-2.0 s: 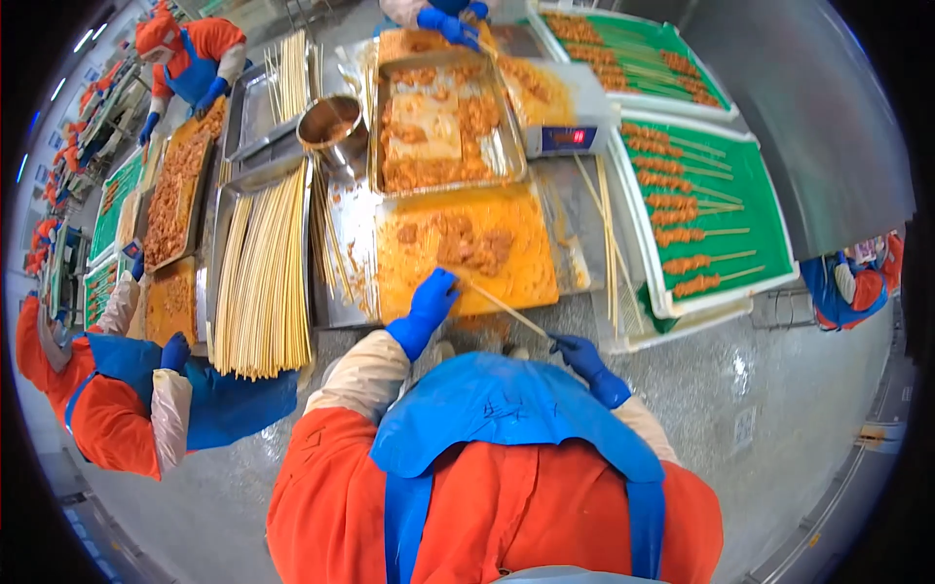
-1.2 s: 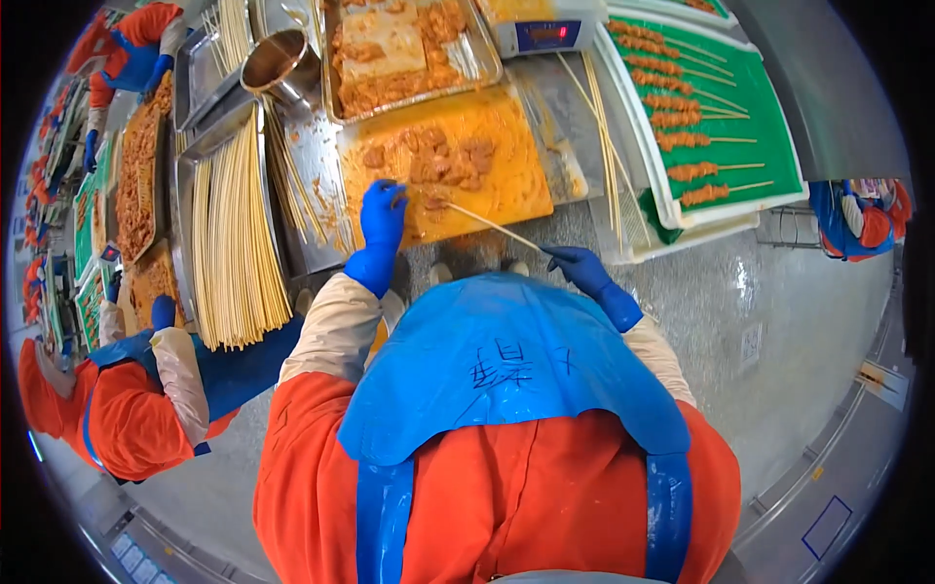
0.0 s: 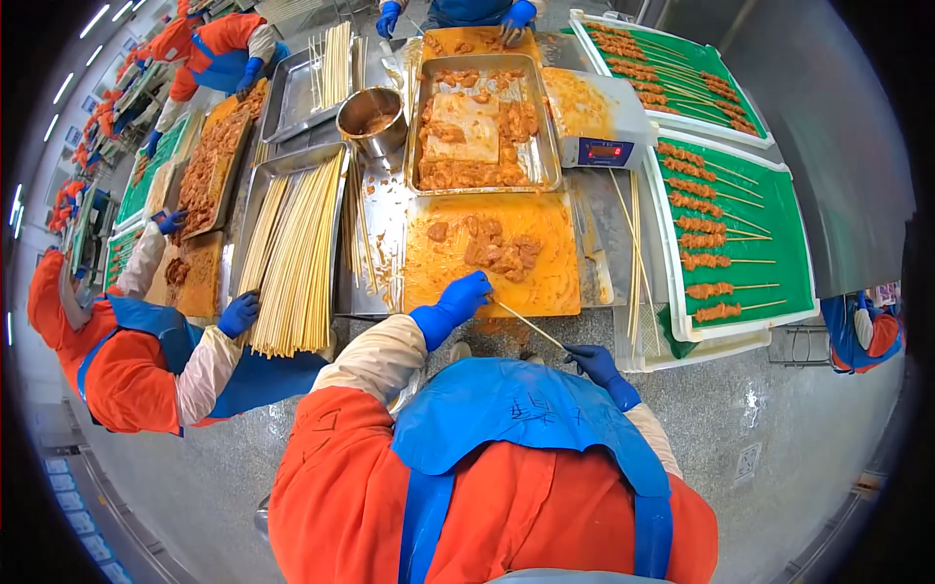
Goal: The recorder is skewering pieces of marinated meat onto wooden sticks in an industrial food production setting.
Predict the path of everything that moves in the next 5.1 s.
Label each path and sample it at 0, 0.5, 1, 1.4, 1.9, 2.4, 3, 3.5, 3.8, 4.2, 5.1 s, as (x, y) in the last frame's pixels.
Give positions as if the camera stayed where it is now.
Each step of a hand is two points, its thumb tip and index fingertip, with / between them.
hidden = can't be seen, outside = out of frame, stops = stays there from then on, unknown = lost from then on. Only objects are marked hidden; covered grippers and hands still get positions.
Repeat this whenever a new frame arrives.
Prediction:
wooden skewer: (538, 330) (552, 336) (559, 338) (535, 340) (539, 339) (561, 358) (556, 348) (560, 351) (560, 347) (545, 342) (545, 350)
marinated meat piece: (488, 295) (487, 299) (487, 299) (493, 312) (530, 329) (567, 365) (564, 355) (566, 355) (565, 351) (552, 348) (556, 356)
marinated meat piece: hidden hidden hidden hidden (507, 276) (491, 290) (496, 291) (487, 284) (483, 285) (487, 297) (485, 298)
left hand: (478, 293)/(482, 285) (475, 295)/(480, 287) (474, 295)/(478, 287) (478, 304)/(481, 299) (496, 282)/(502, 273) (470, 285)/(475, 276) (480, 285)/(486, 275) (480, 281)/(481, 270) (478, 281)/(476, 272) (475, 292)/(479, 285) (475, 295)/(478, 286)
right hand: (564, 348)/(555, 337) (564, 346)/(555, 333) (569, 345)/(560, 332) (544, 348)/(531, 334) (544, 345)/(534, 331) (581, 379)/(573, 366) (578, 369)/(569, 356) (579, 370)/(571, 355) (578, 366)/(570, 352) (566, 363)/(558, 347) (567, 369)/(559, 357)

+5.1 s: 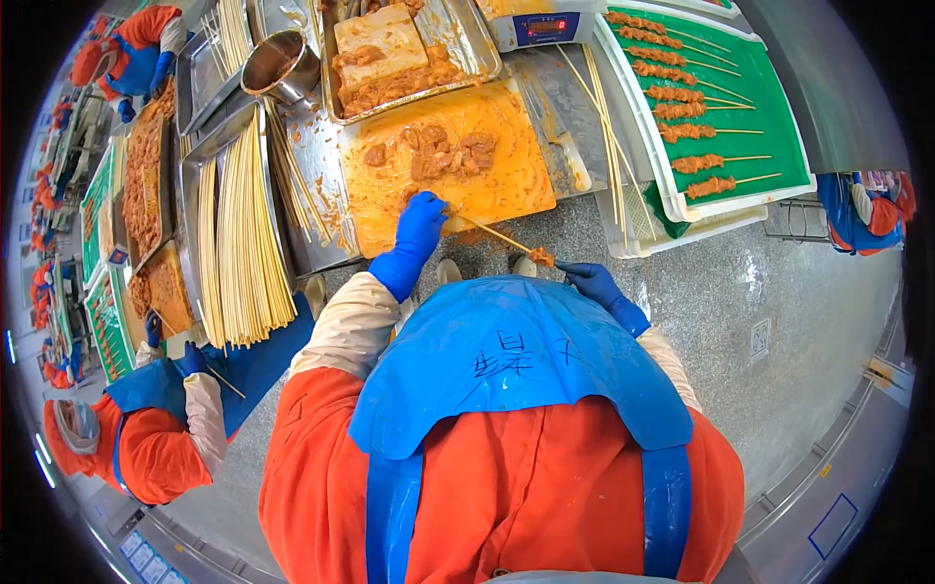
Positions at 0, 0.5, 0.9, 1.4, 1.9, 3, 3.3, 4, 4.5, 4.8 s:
marinated meat piece: (542, 257) (533, 250) (528, 251) (538, 247) (536, 239) (542, 244) (541, 241) (542, 259) (534, 251) (530, 251)
marinated meat piece: (447, 210) (451, 212) (432, 213) (446, 211) (448, 221) (498, 217) (497, 213) (503, 236) (492, 232) (487, 231)
left hand: (435, 210)/(435, 199) (436, 212)/(436, 204) (422, 205)/(414, 196) (428, 208)/(427, 205) (426, 208)/(426, 207) (414, 198)/(416, 187) (431, 204)/(436, 190) (436, 207)/(438, 197) (434, 213)/(439, 206) (421, 202)/(426, 195)
right hand: (558, 268)/(546, 257) (557, 264)/(542, 251) (551, 263)/(538, 251) (556, 260)/(543, 249) (556, 243)/(542, 233) (561, 257)/(548, 243) (560, 256)/(548, 242) (557, 267)/(547, 256) (552, 259)/(540, 247) (549, 260)/(536, 248)

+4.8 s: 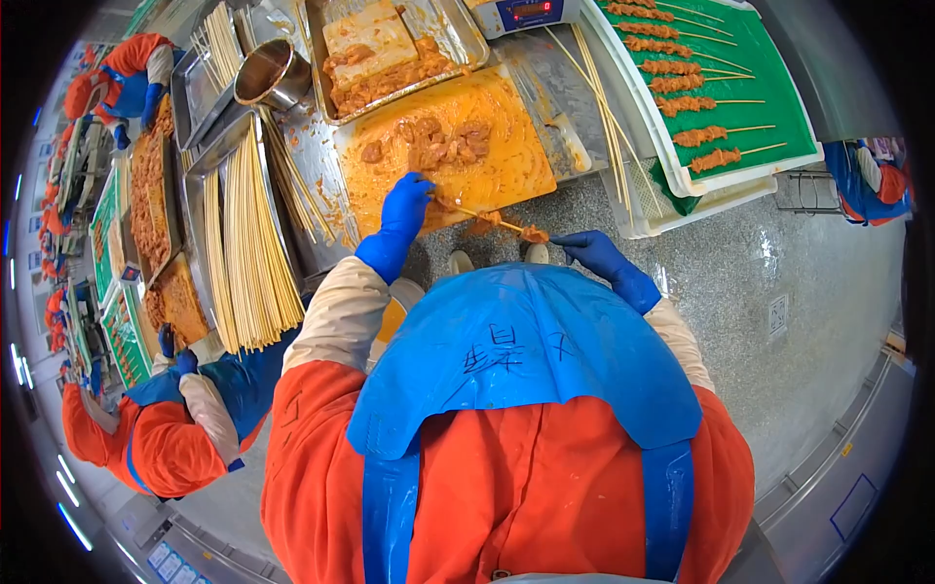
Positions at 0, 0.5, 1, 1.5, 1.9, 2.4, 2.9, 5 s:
wooden skewer: (524, 231) (509, 212) (528, 218) (547, 205) (511, 161) (591, 75) hidden hidden
marinated meat piece: (535, 235) (493, 209) hidden hidden hidden hidden hidden (454, 214)
left hand: (421, 193)/(426, 185) (473, 213)/(480, 194) (436, 184)/(436, 176) (408, 174)/(408, 160) (436, 180)/(438, 170) (344, 227)/(340, 225) (302, 201)/(297, 202) (433, 212)/(436, 206)
right hand: (554, 243)/(541, 231) (515, 215)/(502, 204) (542, 224)/(531, 212) (568, 229)/(556, 210) (483, 136)/(478, 105) (563, 94)/(570, 73) (615, 117)/(613, 101) (551, 230)/(535, 220)

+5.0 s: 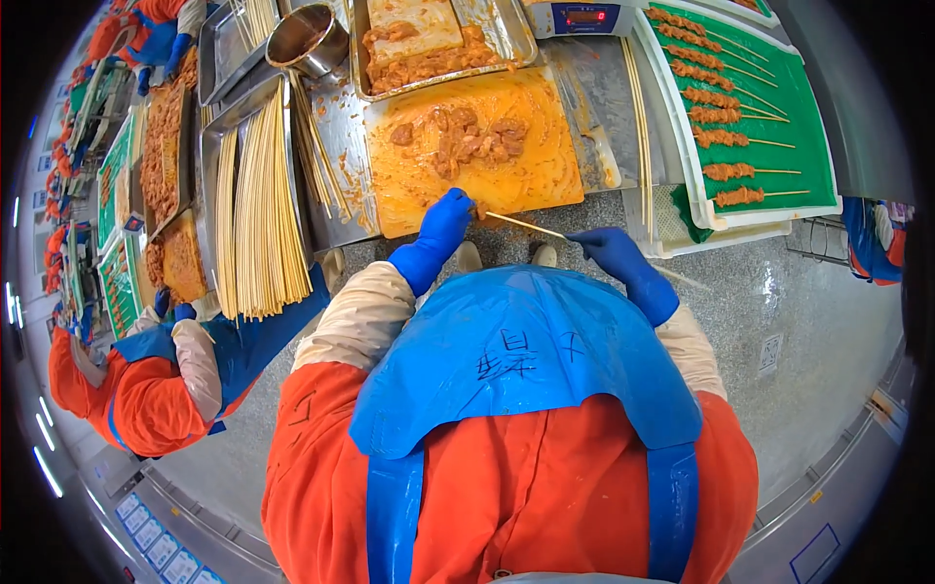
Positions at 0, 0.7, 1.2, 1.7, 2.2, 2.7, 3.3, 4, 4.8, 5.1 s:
wooden skewer: (570, 238) (554, 245) (549, 243) (546, 241) (542, 241) (549, 235) (534, 227) (534, 225) (561, 224) (561, 234)
marinated meat piece: (478, 212) (569, 254) (561, 250) (558, 248) (529, 236) (555, 238) (541, 232) (543, 232) (570, 230) (572, 242)
marinated meat piece: hidden (466, 200) (462, 199) (464, 205) (474, 214) (496, 206) (483, 205) (485, 204) (510, 195) (512, 210)
marinated meat piece: hidden hidden hidden hidden hidden (439, 209) (430, 185) (444, 187) (442, 188) (453, 200)
left hand: (457, 207)/(460, 201) (447, 193)/(452, 180) (448, 195)/(451, 184) (450, 199)/(454, 192) (454, 203)/(460, 195) (421, 198)/(425, 191) (417, 182)/(417, 173) (426, 178)/(431, 172) (431, 186)/(424, 184) (435, 187)/(442, 177)
right hand: (573, 242)/(558, 230) (587, 265)/(575, 251) (579, 261)/(568, 247) (578, 256)/(566, 243) (553, 246)/(539, 235) (576, 251)/(563, 237) (561, 242)/(547, 227) (564, 240)/(550, 226) (588, 244)/(575, 228) (592, 254)/(580, 239)

